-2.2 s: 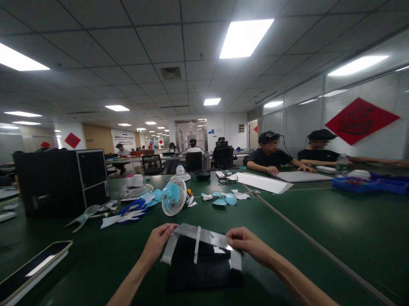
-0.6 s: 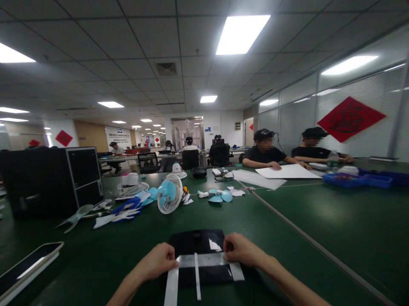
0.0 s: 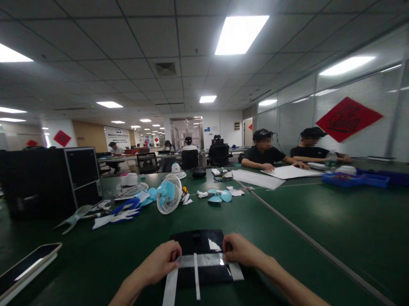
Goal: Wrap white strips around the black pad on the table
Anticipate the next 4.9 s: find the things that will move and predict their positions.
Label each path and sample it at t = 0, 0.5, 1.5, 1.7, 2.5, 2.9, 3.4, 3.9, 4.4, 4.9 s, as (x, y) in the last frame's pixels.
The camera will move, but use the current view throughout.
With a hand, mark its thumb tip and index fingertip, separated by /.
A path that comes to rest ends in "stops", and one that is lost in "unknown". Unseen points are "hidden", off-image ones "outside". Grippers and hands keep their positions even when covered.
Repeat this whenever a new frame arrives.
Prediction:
glossy black pad: (201, 257) (201, 257) (201, 257) (201, 257) (201, 257) (201, 257) (201, 257) (198, 257) (212, 252) (290, 246)
translucent film with white strips: (196, 260) (195, 261) (195, 261) (194, 260) (195, 260) (195, 260) (194, 261) (195, 260) (207, 249) (281, 234)
left hand: (177, 264)/(182, 261) (179, 265)/(197, 267) (178, 265)/(198, 264) (178, 265)/(198, 263) (185, 264)/(191, 269) (179, 266)/(183, 270) (173, 266)/(177, 267) (155, 237)/(154, 242) (148, 240)/(147, 242) (149, 241)/(148, 241)
right hand: (227, 259)/(224, 254) (209, 271)/(200, 272) outside/(194, 301) outside (213, 283)/(202, 268) (224, 274)/(212, 266) (229, 268)/(223, 268) (202, 242)/(198, 234) (215, 229)/(214, 227) (297, 226)/(299, 231)

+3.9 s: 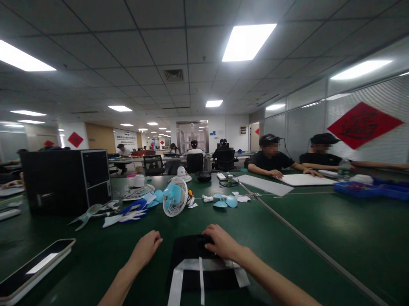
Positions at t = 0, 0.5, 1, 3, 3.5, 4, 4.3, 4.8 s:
glossy black pad: (204, 262) (218, 258) (299, 257) (302, 258) (304, 258) (277, 258) (257, 258) (201, 268)
translucent film with white strips: (201, 264) (214, 254) (289, 244) (248, 216) stops
left hand: (162, 239)/(160, 244) (155, 242)/(153, 243) (155, 243)/(154, 243) (155, 243)/(154, 242) (155, 243)/(155, 242) (156, 242)/(155, 242) (156, 243)/(155, 242) (180, 255)/(177, 236)
right hand: (208, 247)/(203, 238) (221, 235)/(220, 233) (306, 237)/(309, 242) (255, 220)/(256, 220) (306, 239)/(308, 244) unknown

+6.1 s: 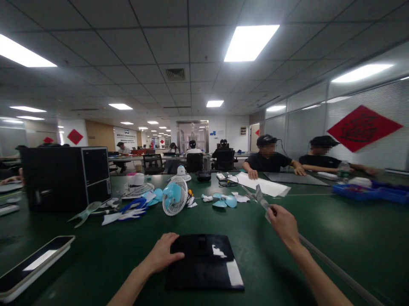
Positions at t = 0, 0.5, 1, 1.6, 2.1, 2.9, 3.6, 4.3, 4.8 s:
translucent film with white strips: (262, 201) (210, 221) (202, 237) (205, 268) (203, 265) stops
left hand: (184, 255)/(179, 236) (170, 223)/(177, 224) (182, 235)/(184, 242) (185, 268)/(179, 272) (183, 268)/(177, 272) (183, 267)/(190, 266) (184, 271)/(204, 268) stops
right hand: (269, 209)/(267, 210) (240, 230)/(239, 234) (231, 242)/(232, 248) (237, 264)/(238, 266) (232, 263)/(231, 263) (233, 264)/(230, 261) (212, 282)/(199, 278) (213, 298)/(202, 291) outside/(200, 295)

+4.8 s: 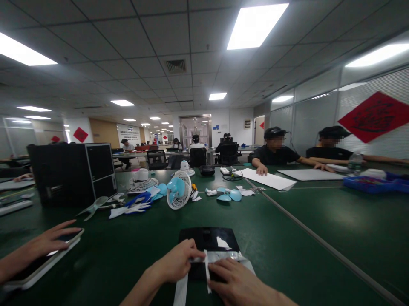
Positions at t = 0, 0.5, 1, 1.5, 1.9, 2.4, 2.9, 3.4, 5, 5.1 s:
left hand: (187, 262)/(208, 259) (188, 262)/(210, 259) (189, 262)/(209, 258) (187, 262)/(208, 257) (188, 261)/(206, 258) (189, 261)/(207, 259) (190, 260)/(206, 258) (191, 260)/(206, 258) (160, 235)/(163, 229) (162, 235)/(164, 230)
right hand: (223, 298)/(206, 286) outside/(209, 298) (219, 289)/(204, 268) (226, 260)/(221, 265) (230, 254)/(229, 262) (231, 252)/(232, 261) (231, 252)/(232, 259) (231, 251)/(232, 260) (209, 235)/(205, 232) (209, 235)/(205, 233)

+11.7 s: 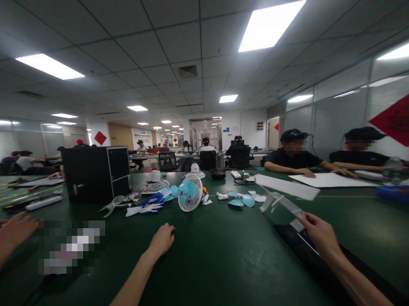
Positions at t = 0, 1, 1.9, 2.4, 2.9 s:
glossy black pad: (323, 263) (323, 263) (331, 265) (316, 283) (224, 266)
translucent film with white strips: (282, 202) (284, 206) (285, 220) stops
left hand: (173, 236)/(176, 231) (173, 237)/(175, 231) (173, 236)/(175, 231) (174, 236)/(175, 232) (192, 243)/(191, 230)
right hand: (298, 214)/(296, 215) (299, 218)/(294, 219) (342, 247)/(345, 251) (319, 260)/(316, 261) (222, 242)/(217, 238)

